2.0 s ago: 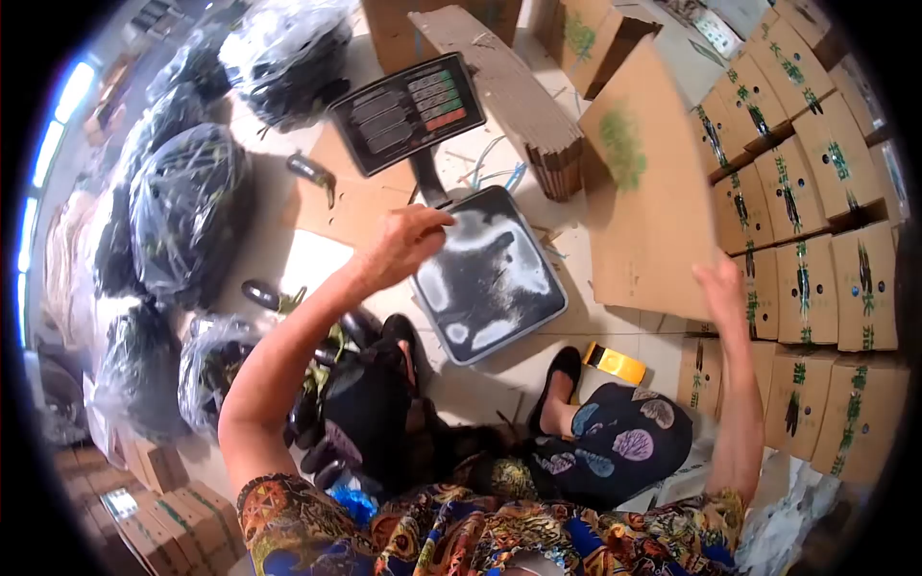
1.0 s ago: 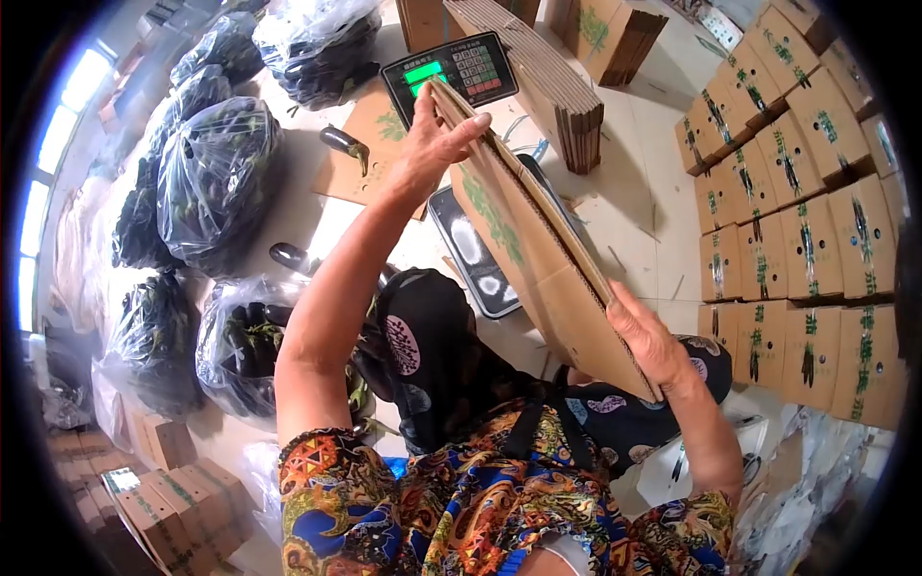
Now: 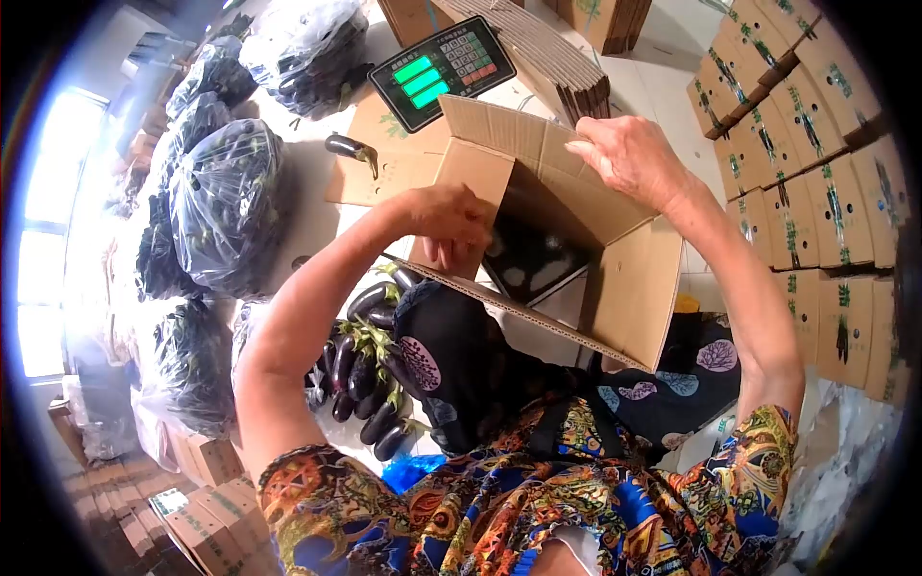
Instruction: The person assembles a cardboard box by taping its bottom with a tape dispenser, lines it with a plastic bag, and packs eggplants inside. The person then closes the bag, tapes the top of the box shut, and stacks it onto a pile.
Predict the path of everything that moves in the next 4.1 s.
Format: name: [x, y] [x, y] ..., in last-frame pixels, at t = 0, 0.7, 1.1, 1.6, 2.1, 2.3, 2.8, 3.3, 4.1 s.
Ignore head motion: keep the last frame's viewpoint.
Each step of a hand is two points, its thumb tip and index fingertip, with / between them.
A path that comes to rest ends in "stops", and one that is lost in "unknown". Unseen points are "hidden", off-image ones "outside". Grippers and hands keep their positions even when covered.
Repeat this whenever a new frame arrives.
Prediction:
cardboard box with green print: [547, 238] [523, 230] [524, 222] [538, 215] [533, 216] [537, 210] [540, 218] [541, 219] [548, 222]
yellow tape dispenser: [686, 304] [686, 304] [686, 304] [686, 304] [686, 304] [686, 304] [686, 304] [717, 257] [574, 151]
left hand: [490, 237]/[477, 239] [462, 174]/[471, 174] [345, 176]/[392, 148] [435, 146]/[431, 139] [473, 142]/[474, 132] [458, 146]/[462, 132] [476, 124]/[475, 122] [476, 128]/[479, 129] [447, 117]/[454, 113]
right hand: [579, 141]/[587, 137] [554, 241]/[545, 212] [514, 232]/[490, 185] [593, 180]/[626, 159] [553, 253]/[558, 184] [607, 214]/[602, 169] [668, 307]/[674, 288] [718, 260]/[721, 246] [585, 198]/[592, 137]

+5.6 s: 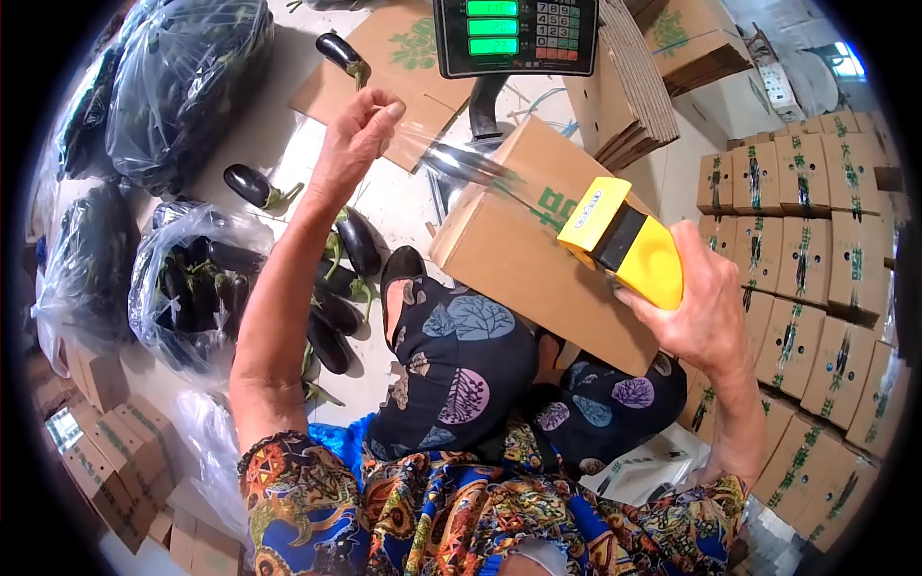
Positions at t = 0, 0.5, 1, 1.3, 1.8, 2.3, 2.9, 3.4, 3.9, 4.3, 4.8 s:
cardboard box with green print: [545, 242] [545, 249] [537, 248] [551, 245] [568, 261] [588, 261] [598, 265] [603, 267] [603, 266] [612, 263] [593, 251]
yellow tape dispenser: [622, 245] [609, 237] [608, 240] [608, 234] [644, 263] [695, 340] [639, 332] [662, 357] [657, 311] [599, 355] [622, 361]
left hand: [400, 105]/[402, 114] [474, 172]/[472, 168] [465, 142]/[467, 133] [492, 154]/[493, 150] [573, 156]/[556, 107] [567, 152]/[559, 112] [569, 149]/[559, 113] [574, 154]/[572, 118] [570, 152]/[563, 117] [579, 153]/[587, 116] [577, 141]/[553, 108]
right hand: [628, 294]/[667, 245] [621, 283]/[653, 239] [620, 283]/[649, 245] [622, 280]/[649, 236] [654, 307]/[686, 253] [688, 365]/[714, 338] [632, 346]/[653, 325] [655, 372]/[676, 358] [615, 310]/[618, 298] [594, 357]/[609, 345] [619, 244]/[623, 226]

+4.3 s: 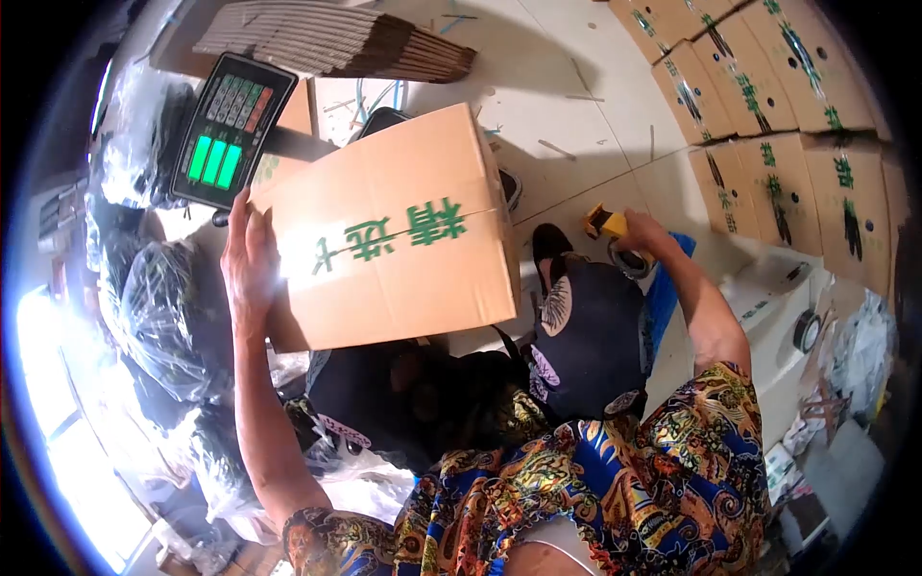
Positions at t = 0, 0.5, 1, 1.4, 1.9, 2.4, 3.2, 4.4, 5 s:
cardboard box with green print: [386, 233] [392, 223] [368, 235] [319, 398] [358, 311] [430, 251] [417, 278] stops
yellow tape dispenser: [617, 238] [647, 225] stops
blue plastic bag: [666, 288] [666, 288] [666, 288] [666, 288] [666, 288] [666, 288] [666, 288] [714, 337] [735, 293]
left hand: [265, 210]/[247, 178] [257, 206]/[249, 189] [211, 270]/[244, 261] [210, 304]/[237, 266] [312, 280]/[312, 266] [355, 281]/[342, 259] [326, 319]/[320, 295] [518, 386]/[510, 269] [395, 319]/[395, 298]
right hand: [614, 243]/[625, 216] [482, 144]/[473, 123] [489, 146]/[476, 148] [423, 436]/[413, 430] [402, 252]/[409, 206] [487, 148]/[493, 125] [700, 241]/[706, 246] [776, 309]/[763, 287] unknown

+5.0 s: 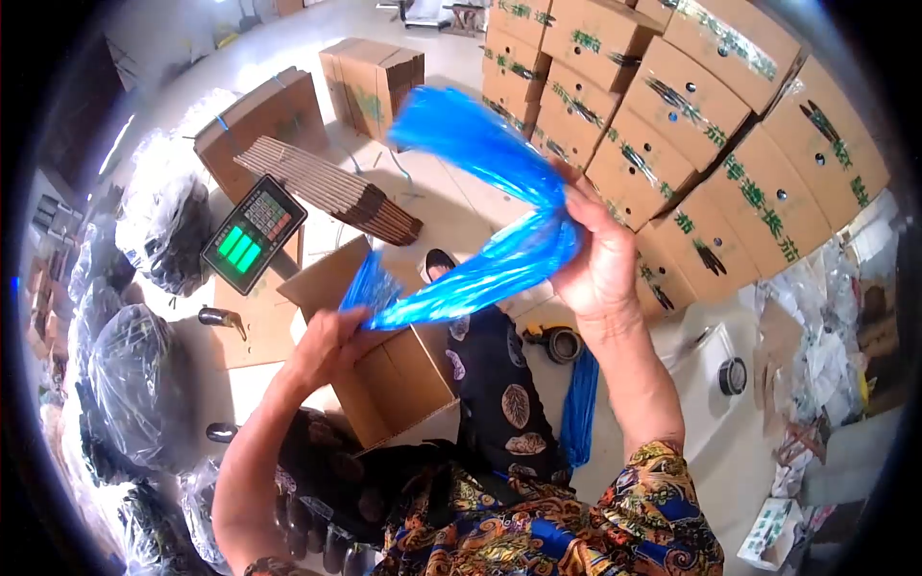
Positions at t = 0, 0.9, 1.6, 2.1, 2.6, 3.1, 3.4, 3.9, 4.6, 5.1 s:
blue plastic bag: [497, 230] [401, 286] [363, 331] [334, 385] [358, 386] [373, 375] [370, 370] [380, 357] [339, 302] [376, 321]
left hand: [369, 332]/[370, 321] [303, 285]/[313, 290] [251, 314]/[265, 314] [255, 324]/[273, 326] [297, 311]/[291, 288] [346, 329]/[347, 324] [301, 308]/[308, 311] [283, 337]/[284, 325] [236, 291]/[248, 292] [296, 378]/[299, 374]
right hand: [574, 194]/[551, 156] [469, 309]/[457, 262] [426, 345]/[426, 324] [486, 354]/[462, 320] [363, 329]/[354, 325] [361, 305]/[369, 301] [371, 300]/[378, 303] [418, 297]/[416, 289] [407, 204]/[400, 210] [489, 279]/[490, 281]

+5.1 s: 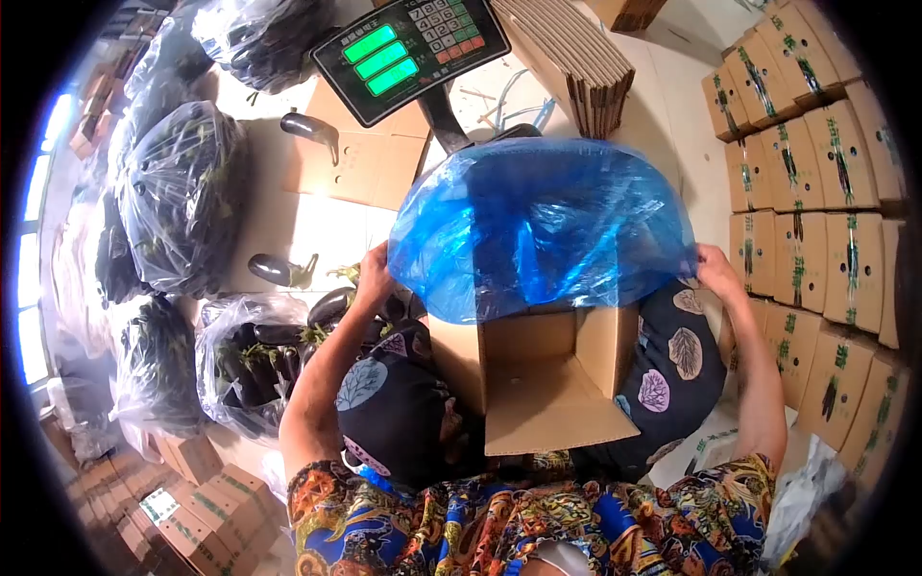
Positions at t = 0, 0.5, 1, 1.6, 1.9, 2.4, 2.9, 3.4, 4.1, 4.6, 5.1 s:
blue plastic bag: [540, 230] [551, 237] [554, 294] [546, 356] [550, 319] [515, 325] [538, 276] stops
purple eggplant: hidden hidden hidden hidden hidden [365, 395] [365, 395] [362, 385] [524, 324] [558, 236] [576, 252]
purple eggplant: hidden hidden hidden hidden hidden hidden [361, 329] [361, 329] [361, 329] [361, 329] [363, 352]
left hand: [399, 253]/[404, 245] [444, 185]/[437, 155] [480, 401]/[497, 391] [463, 452]/[465, 446] [457, 461]/[469, 440] [307, 352]/[317, 331] [364, 399]/[353, 393] [379, 390]/[356, 382] [326, 313]/[315, 256] [361, 380]/[358, 371] [365, 351]/[380, 350]
right hand: [684, 260]/[680, 260] [639, 182]/[640, 130] [610, 306]/[595, 307] [640, 476]/[640, 468] [640, 399]/[637, 388] [643, 338]/[665, 274] [639, 285]/[651, 269] [542, 308]/[543, 271] [527, 267]/[501, 267] [536, 223]/[534, 221] [575, 255]/[583, 253]

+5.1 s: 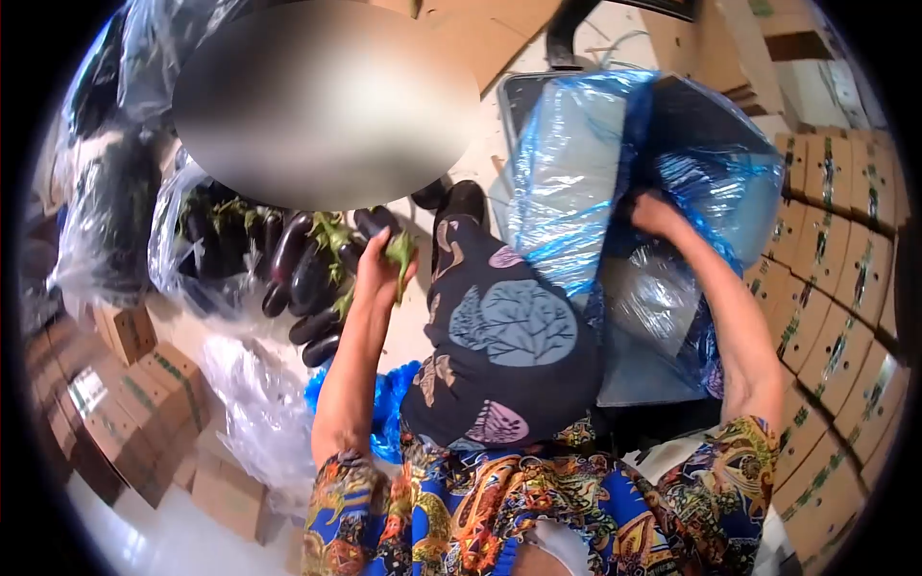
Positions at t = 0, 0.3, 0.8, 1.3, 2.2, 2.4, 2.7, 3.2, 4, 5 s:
purple eggplant: [628, 209] hidden hidden hidden hidden hidden hidden hidden [600, 212] [600, 212]
purple eggplant: [383, 230] [402, 151] [629, 209] hidden hidden hidden hidden hidden hidden hidden
purple eggplant: [311, 278] [311, 278] [311, 278] [311, 278] [196, 301] [234, 175] [684, 160] [639, 206] [639, 209] [629, 212]
left hand: [386, 231]/[400, 234] [421, 209]/[407, 147] [425, 230]/[425, 213] [335, 328]/[330, 320] [181, 336]/[164, 317] [153, 224]/[156, 141] [707, 111]/[701, 67] [551, 155]/[551, 140] [497, 205]/[501, 197] [417, 262]/[423, 255]
right hand: [626, 211]/[631, 212] [656, 169]/[627, 162] [640, 204]/[629, 198] [620, 181]/[611, 175] [625, 201]/[624, 185] [633, 202]/[625, 196] [716, 182]/[698, 101] [638, 185]/[650, 156] [627, 168]/[625, 169] [600, 175]/[602, 162]

